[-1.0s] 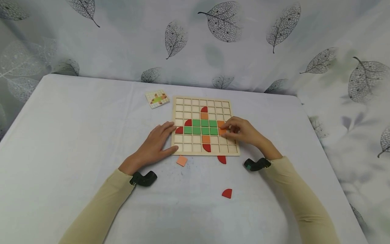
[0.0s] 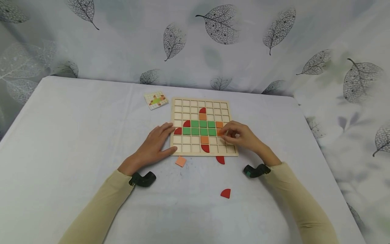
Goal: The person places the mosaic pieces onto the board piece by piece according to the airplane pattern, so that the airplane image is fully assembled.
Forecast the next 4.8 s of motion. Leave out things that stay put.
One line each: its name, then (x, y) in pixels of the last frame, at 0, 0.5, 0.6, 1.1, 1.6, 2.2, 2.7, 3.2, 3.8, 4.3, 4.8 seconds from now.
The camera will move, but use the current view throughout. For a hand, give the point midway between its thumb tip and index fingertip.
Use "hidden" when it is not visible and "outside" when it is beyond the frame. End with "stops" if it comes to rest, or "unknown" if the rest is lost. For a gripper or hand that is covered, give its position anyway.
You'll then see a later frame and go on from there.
orange square tile: (180, 161) (180, 161) (180, 161) (180, 161) (180, 161) (180, 161) (180, 161) (181, 163) (184, 167) (189, 163) (195, 160)
right hand: (224, 137) (220, 139) (219, 139) (214, 141) (207, 143) (197, 149) (186, 160) (183, 165) (186, 168) (191, 165) (196, 163)

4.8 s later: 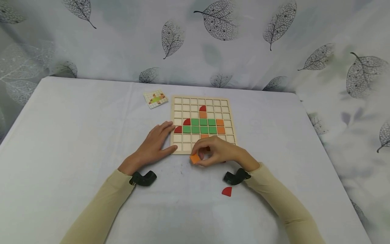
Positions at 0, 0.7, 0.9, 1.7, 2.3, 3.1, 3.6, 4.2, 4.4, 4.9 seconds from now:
orange square tile: (195, 159) (207, 152) (211, 149) (224, 137) (230, 126) (228, 123) stops
right hand: (197, 161) (210, 154) (214, 151) (227, 139) (232, 128) (230, 124) (231, 122) (231, 126) (231, 130) (231, 144)

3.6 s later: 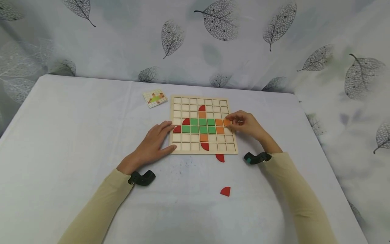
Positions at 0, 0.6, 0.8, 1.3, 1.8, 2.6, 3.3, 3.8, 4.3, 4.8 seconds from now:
red quarter-circle tile: (226, 192) (226, 192) (226, 192) (226, 192) (226, 192) (226, 192) (226, 193) (225, 188) (225, 182) (227, 169)
right hand: (230, 122) (230, 126) (230, 130) (230, 143) (232, 162) (227, 194) (226, 197) (226, 192) (226, 187) (228, 174)

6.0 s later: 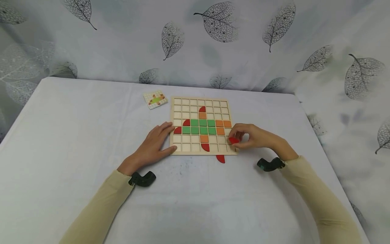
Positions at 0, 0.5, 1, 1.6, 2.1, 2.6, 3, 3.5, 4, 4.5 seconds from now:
red quarter-circle tile: (233, 140) (232, 130) (229, 119) (226, 116) stops
right hand: (234, 144) (231, 133) (229, 121) (227, 118) (227, 117) (228, 117) (229, 121) (229, 128) (231, 138) (231, 156)

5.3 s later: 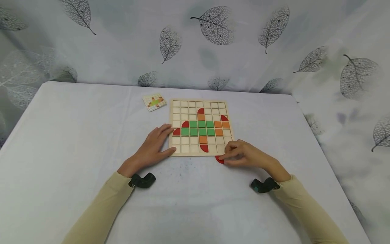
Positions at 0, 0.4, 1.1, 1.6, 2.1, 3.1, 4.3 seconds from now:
red quarter-circle tile: (219, 159) (222, 163) (224, 163) (227, 161) (227, 151) (228, 138) hidden
right hand: (225, 162) (226, 164) (226, 166) (229, 164) (230, 153) (231, 140) unknown

